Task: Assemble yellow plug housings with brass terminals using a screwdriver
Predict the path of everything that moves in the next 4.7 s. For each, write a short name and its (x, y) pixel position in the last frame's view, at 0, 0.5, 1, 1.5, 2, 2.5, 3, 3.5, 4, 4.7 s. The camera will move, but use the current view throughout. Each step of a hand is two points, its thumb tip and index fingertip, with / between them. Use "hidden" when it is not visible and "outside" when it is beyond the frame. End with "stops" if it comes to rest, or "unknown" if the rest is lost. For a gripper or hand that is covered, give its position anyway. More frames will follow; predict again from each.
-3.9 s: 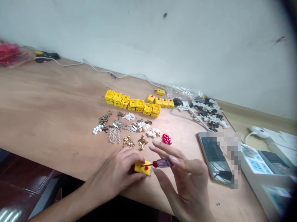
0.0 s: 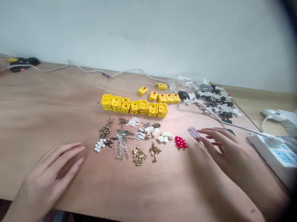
clear plastic terminal holder: hidden hidden hidden hidden hidden hidden (133, 181) (141, 193) (142, 194) (145, 201)
brass terminal: hidden hidden hidden hidden (158, 172) (158, 175) (161, 176) (146, 188) (147, 191) (149, 198)
left hand: (78, 162)/(86, 147) (104, 171)/(109, 153) (111, 164)/(116, 154) (110, 167)/(121, 161) (124, 163)/(116, 157) (121, 161)/(118, 157) (127, 181)/(134, 179) (134, 195)/(143, 192) (137, 196)/(143, 195) (142, 206)/(146, 200)
right hand: (200, 138)/(196, 135) (164, 159)/(158, 147) (166, 160)/(158, 149) (172, 164)/(164, 163) (159, 175)/(158, 166) (158, 176)/(156, 172) (166, 178)/(162, 181) (155, 188)/(146, 186) (151, 191)/(148, 192) (147, 202)/(155, 207)

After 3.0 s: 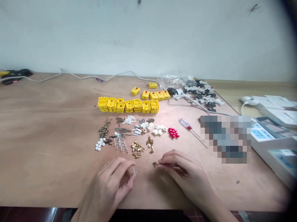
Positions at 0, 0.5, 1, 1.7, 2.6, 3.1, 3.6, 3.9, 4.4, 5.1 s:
clear plastic terminal holder: (134, 170) (142, 179) (143, 180) (146, 186) (145, 189) (146, 191) (140, 181) (139, 179) stops
brass terminal: (158, 163) (146, 174) (147, 176) (150, 183) (148, 186) (148, 188) (142, 176) (142, 174) stops
brass terminal: (154, 164) (154, 164) (154, 164) (154, 164) (154, 164) (154, 164) (152, 160) (152, 154) hidden hidden
brass contact clip: hidden hidden hidden hidden hidden hidden hidden hidden (141, 151) (140, 163)
left hand: (129, 171)/(135, 168) (136, 182)/(143, 178) (139, 183)/(144, 181) (144, 191)/(147, 184) (143, 190)/(151, 185) (145, 188)/(151, 186) (138, 185)/(142, 177) (139, 182)/(142, 176) (136, 182)/(140, 176) (136, 181)/(139, 175)
right hand: (162, 164)/(159, 166) (154, 174)/(146, 172) (150, 176)/(148, 177) (147, 186)/(156, 190) (145, 192)/(155, 193) (146, 194)/(156, 191) (157, 172)/(151, 164) (161, 165)/(153, 159) (149, 165)/(140, 153) (146, 168)/(143, 167)

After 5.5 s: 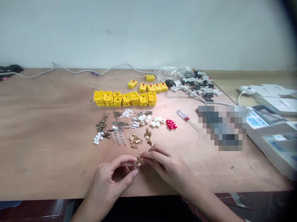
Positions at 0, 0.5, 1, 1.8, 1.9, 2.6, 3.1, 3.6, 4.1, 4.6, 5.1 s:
brass contact clip: (139, 157) (141, 165) (140, 164) (140, 166) (139, 166) (138, 168) (132, 167) (136, 168) (134, 164) hidden hidden
small dark metal strip: hidden hidden hidden hidden hidden hidden hidden hidden hidden (109, 137) (105, 144)
left hand: (135, 171)/(137, 163) (135, 171)/(138, 163) (136, 172)/(139, 165) (136, 172)/(138, 165) (136, 173)/(138, 167) (136, 173)/(136, 170) (130, 167)/(135, 165) (133, 170)/(134, 175) (98, 149)/(99, 145) (96, 149)/(100, 142) (97, 149)/(100, 146)
right hand: (148, 157)/(141, 158) (149, 170)/(144, 171) (151, 164)/(140, 168) (152, 164)/(140, 168) (151, 165)/(139, 169) (149, 170)/(139, 174) (148, 169)/(134, 165) (142, 171)/(137, 166) (138, 164)/(133, 162) (113, 146)/(112, 141) (112, 147)/(111, 148)

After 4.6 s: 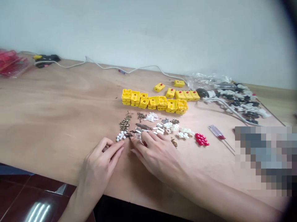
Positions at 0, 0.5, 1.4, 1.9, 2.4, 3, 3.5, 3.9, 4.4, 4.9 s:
small white plastic cap: hidden (122, 147) (156, 170) (155, 170) (156, 172) (159, 175) (165, 173) hidden hidden hidden
small dark metal strip: (131, 138) (127, 145) (160, 171) (156, 170) (158, 173) (160, 173) (160, 174) (160, 174) hidden hidden
left hand: (121, 148)/(123, 142) (120, 148)/(122, 145) (152, 170)/(159, 165) (148, 170)/(159, 167) (149, 171)/(158, 168) (151, 174)/(162, 172) (155, 185)/(170, 178) (156, 185)/(167, 182) (149, 169)/(157, 171) (149, 169)/(157, 165)
right hand: (134, 149)/(134, 143) (134, 149)/(132, 150) (168, 175)/(161, 176) (164, 173)/(159, 176) (166, 174)/(158, 179) (169, 174)/(166, 175) (168, 177)/(167, 177) (167, 182)/(166, 181) (192, 166)/(184, 164) (207, 146)/(199, 141)

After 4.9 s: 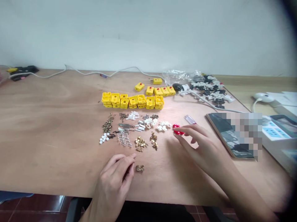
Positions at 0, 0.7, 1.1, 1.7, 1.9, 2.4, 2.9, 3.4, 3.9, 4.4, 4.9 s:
white plastic button housing: hidden (174, 126) (180, 149) (177, 150) (174, 147) (172, 147) (183, 136) (178, 135) (178, 133) (177, 134) (175, 147)
red button: hidden hidden hidden hidden hidden hidden (182, 134) (179, 133) (176, 132) hidden hidden
left hand: (131, 164)/(137, 159) (129, 164)/(138, 164) (131, 165)/(138, 167) (130, 164)/(137, 161) (130, 164)/(137, 162) stops
right hand: (179, 134)/(174, 132) (177, 128)/(173, 125) (183, 150)/(176, 145) (179, 152)/(174, 149) (177, 150)/(174, 148) (181, 143)/(177, 138) (183, 137)/(181, 135) (179, 136)/(178, 135) (182, 134)/(178, 134) (181, 133)/(176, 133) (179, 152)/(172, 148)

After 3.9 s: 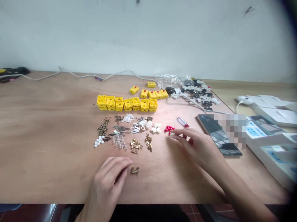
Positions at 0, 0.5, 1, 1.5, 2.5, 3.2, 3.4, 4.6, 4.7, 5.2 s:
small white plastic cap: hidden hidden hidden hidden (130, 167) (136, 169) hidden hidden hidden hidden
white plastic button housing: (171, 134) (170, 135) (168, 147) (175, 150) (143, 166) (141, 169) (140, 169) (140, 176) stops
red button: (169, 133) hidden hidden hidden (144, 166) (140, 168) (140, 169) (139, 174) (139, 175) hidden
left hand: (125, 166)/(132, 165) (125, 166)/(133, 164) (127, 167)/(134, 165) (126, 166)/(133, 165) (127, 169)/(134, 165) (128, 173)/(137, 170) (129, 174)/(139, 171) (135, 177)/(141, 179) stops
right hand: (174, 135)/(171, 135) (174, 134)/(169, 134) (172, 152)/(166, 148) (176, 155)/(173, 145) (146, 170)/(143, 167) (143, 171)/(139, 168) (142, 173)/(139, 170) (142, 177)/(138, 174) (142, 178)/(138, 174) (142, 179)/(137, 176)

